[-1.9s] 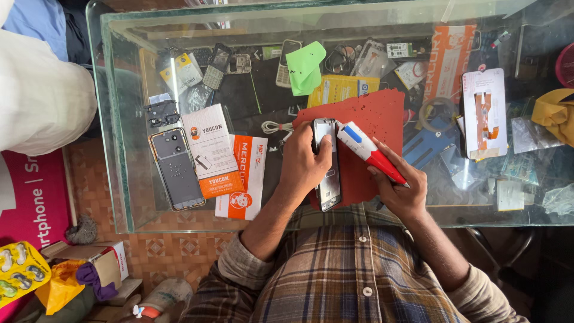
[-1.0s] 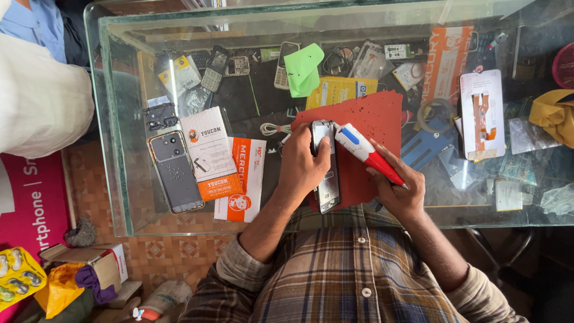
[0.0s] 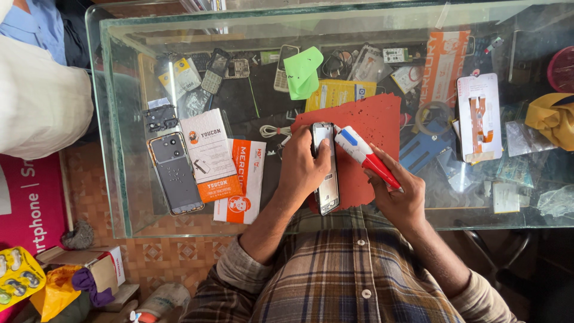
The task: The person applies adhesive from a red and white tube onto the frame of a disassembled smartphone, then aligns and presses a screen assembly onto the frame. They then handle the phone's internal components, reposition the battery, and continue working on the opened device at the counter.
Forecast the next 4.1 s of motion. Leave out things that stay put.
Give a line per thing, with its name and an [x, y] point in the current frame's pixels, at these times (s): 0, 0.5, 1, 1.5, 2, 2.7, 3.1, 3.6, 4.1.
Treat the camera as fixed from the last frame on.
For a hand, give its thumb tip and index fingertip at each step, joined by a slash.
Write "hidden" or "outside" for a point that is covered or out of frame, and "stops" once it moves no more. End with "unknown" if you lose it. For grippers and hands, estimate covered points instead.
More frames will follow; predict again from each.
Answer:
left hand: [326, 140]/[323, 135] [326, 140]/[322, 134] [321, 124]/[322, 107] [319, 124]/[327, 109] [320, 124]/[327, 107] stops
right hand: [368, 171]/[377, 148] [369, 170]/[376, 148] [370, 169]/[378, 146] [371, 168]/[373, 142] [373, 168]/[373, 143] [374, 172]/[373, 147] [378, 176]/[373, 150] [381, 181]/[374, 155] [381, 184]/[374, 159]

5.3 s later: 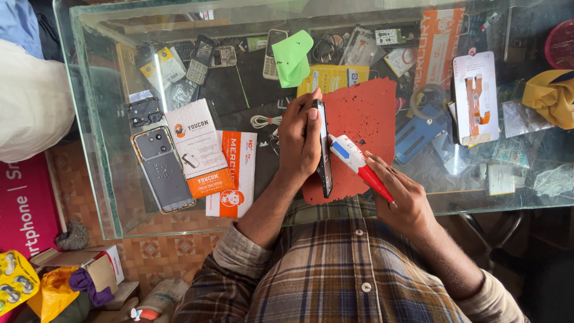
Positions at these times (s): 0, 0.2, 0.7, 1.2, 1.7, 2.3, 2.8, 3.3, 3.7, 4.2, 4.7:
red and white adhesive tube: [361, 167] [361, 170] [362, 176] [363, 182] [365, 188] [368, 195] [370, 200] [371, 205] [373, 209] [374, 215] [405, 177]
left hand: [313, 111]/[319, 92] [313, 111]/[318, 91] [313, 111]/[318, 90] [313, 111]/[318, 90] [313, 111]/[318, 90] [313, 110]/[317, 90] [312, 110]/[317, 90] [312, 109]/[317, 90] [311, 109]/[317, 89] [309, 110]/[316, 90] [310, 118]/[306, 95]
right hand: [383, 186]/[371, 158] [383, 186]/[371, 160] [383, 192]/[372, 166] [383, 197]/[373, 173] [385, 202]/[375, 180] [387, 207]/[377, 185] [393, 213]/[376, 189] [397, 221]/[380, 195] [397, 225]/[381, 199] [392, 233]/[383, 206] [408, 192]/[411, 170]

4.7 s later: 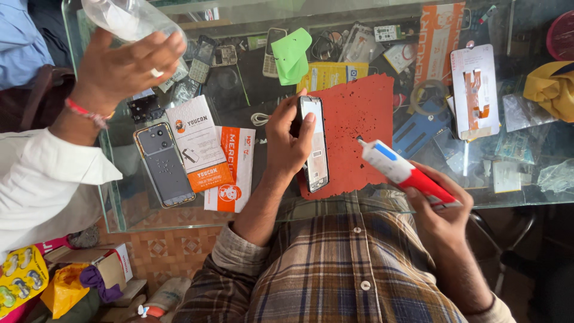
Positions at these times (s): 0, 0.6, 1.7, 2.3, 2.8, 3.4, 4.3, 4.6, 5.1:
red and white adhesive tube: [406, 174] [384, 153] [376, 158] [375, 160] [373, 164] [372, 170] [371, 179] [370, 182] [370, 186]
disassembled smartphone frame: [313, 144] [311, 136] [321, 128] [324, 132] stops
left hand: [310, 116]/[306, 93] [302, 113]/[301, 91] [314, 156]/[308, 134] [318, 161]/[309, 136] stops
right hand: [409, 190]/[412, 167] [385, 162]/[394, 142] [377, 169]/[388, 146] [377, 172]/[385, 150] [376, 177]/[384, 156] [377, 183]/[382, 162] [378, 189]/[381, 170] [381, 192]/[380, 173] [381, 198]/[380, 175]

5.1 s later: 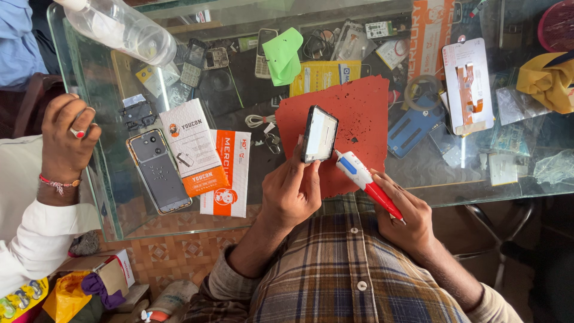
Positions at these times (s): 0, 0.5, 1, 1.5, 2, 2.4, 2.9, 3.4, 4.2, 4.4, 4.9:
red and white adhesive tube: [368, 184] [369, 188] [370, 192] [369, 194] [442, 160] [432, 154] [431, 145] [385, 139] [371, 132] [371, 134] [372, 137]
disassembled smartphone frame: [319, 135] [320, 135] [320, 135] [318, 135] [302, 152] [325, 168] [335, 161] [330, 135] [335, 138] stops
left hand: [315, 163]/[305, 141] [315, 163]/[304, 141] [314, 164]/[304, 144] [312, 163]/[300, 139] [219, 136]/[265, 135] [279, 132]/[316, 155] [324, 151]/[328, 157] [323, 132]/[323, 137] [330, 134]/[329, 136] stops
right hand: [379, 195]/[377, 173] [378, 198]/[376, 178] [377, 201]/[376, 181] [378, 202]/[378, 184] [437, 170]/[453, 153] [428, 163]/[445, 147] [438, 157]/[431, 138] [384, 151]/[400, 126] [374, 146]/[381, 123] [374, 147]/[382, 123] [375, 151]/[382, 129]

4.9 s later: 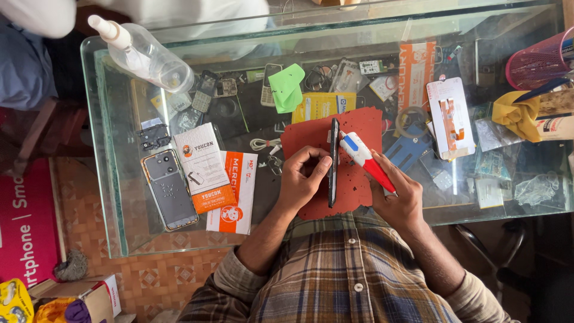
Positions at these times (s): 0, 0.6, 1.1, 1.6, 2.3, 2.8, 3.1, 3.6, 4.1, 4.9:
red and white adhesive tube: [367, 161] [367, 167] [367, 175] [367, 183] [366, 190] [366, 194] [366, 198] [366, 201] [368, 207] [371, 215]
right hand: [370, 174]/[376, 154] [371, 179]/[377, 160] [373, 187]/[376, 167] [371, 194]/[376, 175] [372, 199]/[375, 182] [374, 205]/[374, 185] [378, 208]/[375, 187] [380, 214]/[375, 191] [382, 219]/[377, 197] [381, 226]/[378, 206]

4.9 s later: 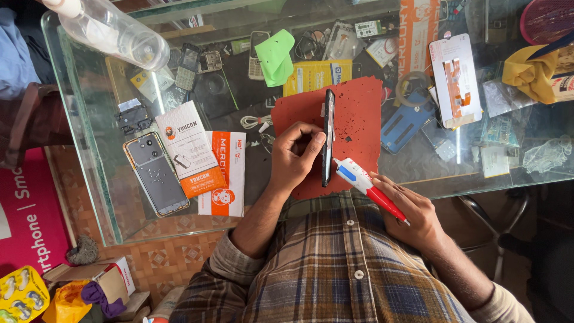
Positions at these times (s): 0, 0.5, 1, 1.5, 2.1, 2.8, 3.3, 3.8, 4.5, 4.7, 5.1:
red and white adhesive tube: [370, 189] [371, 194] [372, 199] [373, 203] [401, 191] [373, 187] [375, 185] [376, 184] [375, 182] [376, 181] [416, 155]
disassembled smartphone frame: [328, 137] [328, 137] [329, 139] [329, 139] [322, 135] [316, 116] [316, 117] [315, 117] [314, 117] [313, 117] [323, 128]
left hand: [321, 135]/[322, 138] [321, 135]/[322, 138] [322, 136]/[322, 138] [322, 137]/[322, 139] [307, 134]/[309, 130] [295, 129]/[299, 124] [296, 129]/[300, 125] [295, 129]/[300, 124] [295, 129]/[299, 125] [294, 128]/[299, 124] [299, 130]/[303, 128]
right hand: [381, 200]/[377, 180] [383, 204]/[378, 183] [386, 210]/[378, 188] [382, 215]/[379, 193] [403, 203]/[409, 177] [378, 199]/[382, 174] [377, 198]/[383, 173] [378, 196]/[385, 173] [380, 195]/[388, 172] [381, 194]/[388, 171] [419, 165]/[433, 142]

